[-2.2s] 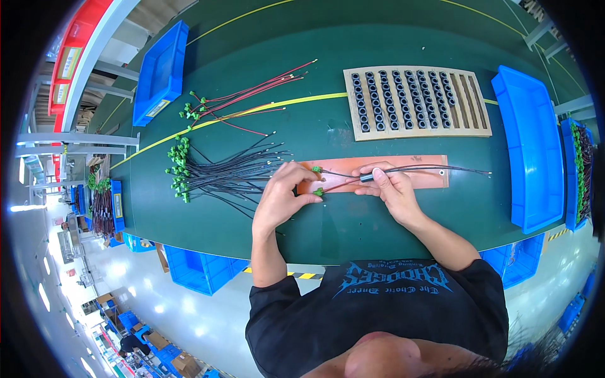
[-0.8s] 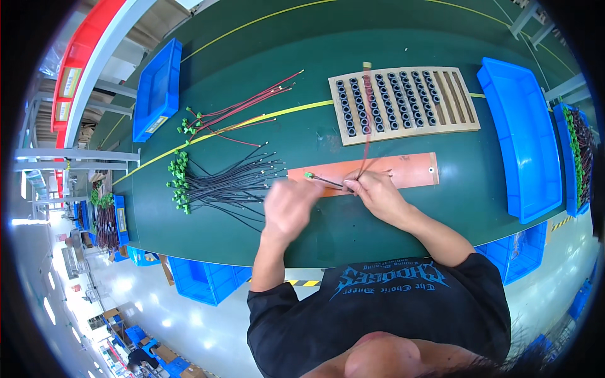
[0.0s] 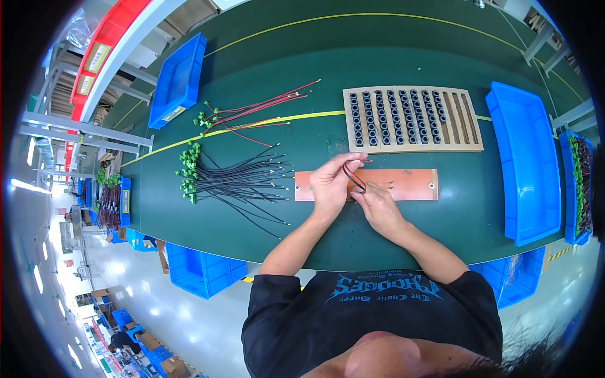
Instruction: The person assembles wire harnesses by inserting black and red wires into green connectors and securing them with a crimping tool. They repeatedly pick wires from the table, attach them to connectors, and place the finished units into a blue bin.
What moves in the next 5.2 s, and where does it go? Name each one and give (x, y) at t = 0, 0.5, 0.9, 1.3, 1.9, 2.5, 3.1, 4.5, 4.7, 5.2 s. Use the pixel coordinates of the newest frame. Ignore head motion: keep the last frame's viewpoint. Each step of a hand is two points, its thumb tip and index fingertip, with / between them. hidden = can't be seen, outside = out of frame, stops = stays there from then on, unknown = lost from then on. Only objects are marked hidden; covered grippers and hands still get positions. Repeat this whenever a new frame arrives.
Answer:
red and black wire pair with green connectors and ferrite core: (357, 186) (366, 194) (386, 176) (385, 176) (387, 175) (388, 176) (383, 178) (378, 178) stops
left hand: (354, 163)/(356, 155) (362, 163)/(364, 156) (368, 166)/(370, 159) (366, 166)/(368, 159) (371, 176)/(369, 169) (373, 185)/(374, 181) (369, 182)/(364, 179) (373, 185)/(365, 182) stops
right hand: (353, 197)/(359, 195) (371, 198)/(370, 187) (391, 175)/(392, 172) (391, 176)/(392, 172) (392, 174)/(396, 172) (394, 175)/(400, 173) (388, 179)/(392, 171) (392, 177)/(386, 169) (391, 178)/(386, 173) (399, 170)/(395, 170)

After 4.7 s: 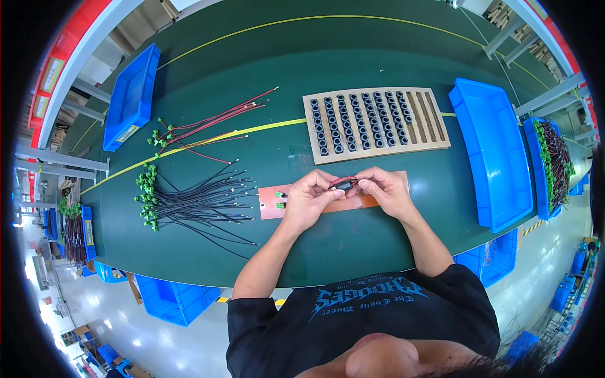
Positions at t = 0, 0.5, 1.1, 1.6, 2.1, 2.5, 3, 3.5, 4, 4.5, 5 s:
red and black wire pair with green connectors and ferrite core: (343, 185) (343, 188) (353, 196) (352, 194) (354, 192) (353, 194) (349, 189) (348, 192) stops
left hand: (340, 193)/(330, 192) (341, 196)/(333, 191) (359, 191)/(361, 189) (354, 187)/(358, 186) (355, 187)/(359, 186) (354, 189)/(358, 189) (339, 185)/(344, 179) (340, 197)/(340, 192) (344, 196)/(342, 193) (345, 197)/(345, 192) (348, 200)/(350, 189)
right hand: (360, 184)/(355, 180) (367, 175)/(363, 176) (369, 184)/(367, 180) (370, 182)/(364, 181) (368, 184)/(362, 183) (367, 184)/(360, 184) (367, 179)/(368, 183) (365, 186)/(369, 188) (375, 187)/(381, 189) (386, 182)/(393, 186) (388, 181)/(394, 185)

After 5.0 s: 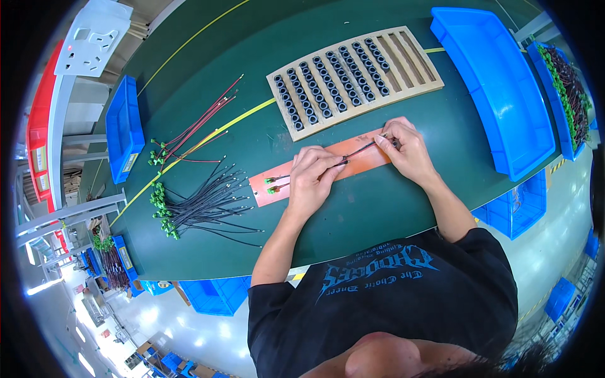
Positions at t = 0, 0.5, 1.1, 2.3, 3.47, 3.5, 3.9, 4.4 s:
left hand: (340, 168)/(338, 157) (343, 170)/(337, 156) (343, 169)/(337, 152) (372, 146)/(368, 148) (339, 165)/(337, 156) (339, 165)/(338, 156) (340, 168)/(339, 160) (347, 176)/(344, 165)
right hand: (378, 140)/(387, 142) (379, 139)/(387, 142) (380, 137)/(386, 138) (379, 140)/(384, 140) (373, 128)/(371, 132) (373, 128)/(371, 133) (375, 121)/(378, 154) (356, 128)/(380, 155)

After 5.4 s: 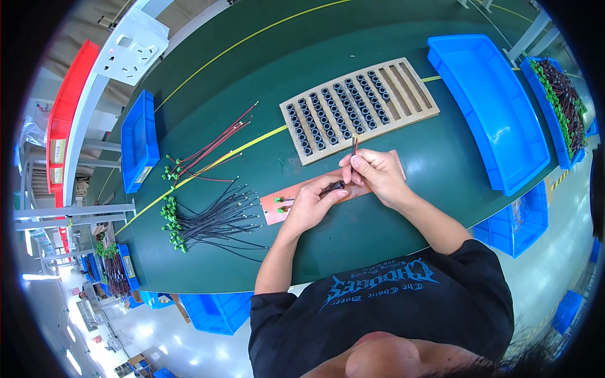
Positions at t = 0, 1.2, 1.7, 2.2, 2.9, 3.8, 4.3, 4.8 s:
red and black wire pair with green connectors and ferrite core: (336, 186) (328, 180) (324, 185) (343, 205) (344, 202) (344, 195) (342, 199) (342, 193)
left hand: (342, 192)/(343, 174) (323, 180)/(332, 173) (307, 175)/(325, 179) (336, 203)/(355, 192) (334, 196)/(357, 196) (339, 194)/(351, 185) (331, 193)/(350, 186) (328, 190)/(352, 179)
right hand: (355, 157)/(344, 167) (366, 134)/(350, 142) (322, 105)/(313, 125) (341, 137)/(325, 140) (332, 145)/(322, 151) (337, 131)/(318, 135) (330, 145)/(322, 153) (335, 132)/(327, 142)

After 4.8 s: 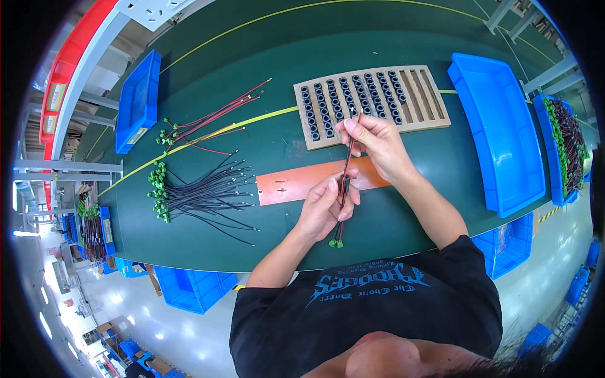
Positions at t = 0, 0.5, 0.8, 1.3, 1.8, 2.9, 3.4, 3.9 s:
red and black wire pair with green connectors and ferrite core: (345, 184) (391, 126) (394, 131) (392, 144) (348, 192) (349, 178) (354, 188) (374, 180)
left hand: (331, 179)/(356, 172) (364, 214)/(370, 199) (367, 224)/(375, 209) (372, 233)/(379, 220) (341, 182)/(358, 185) (337, 161)/(354, 174) (358, 177)/(368, 185) (363, 194)/(375, 184)
right hand: (350, 121)/(340, 130) (412, 74)/(399, 77) (407, 77)/(395, 81) (395, 84)/(382, 88) (342, 135)/(328, 144) (350, 105)/(347, 122) (405, 101)/(386, 97) (384, 157)/(378, 164)

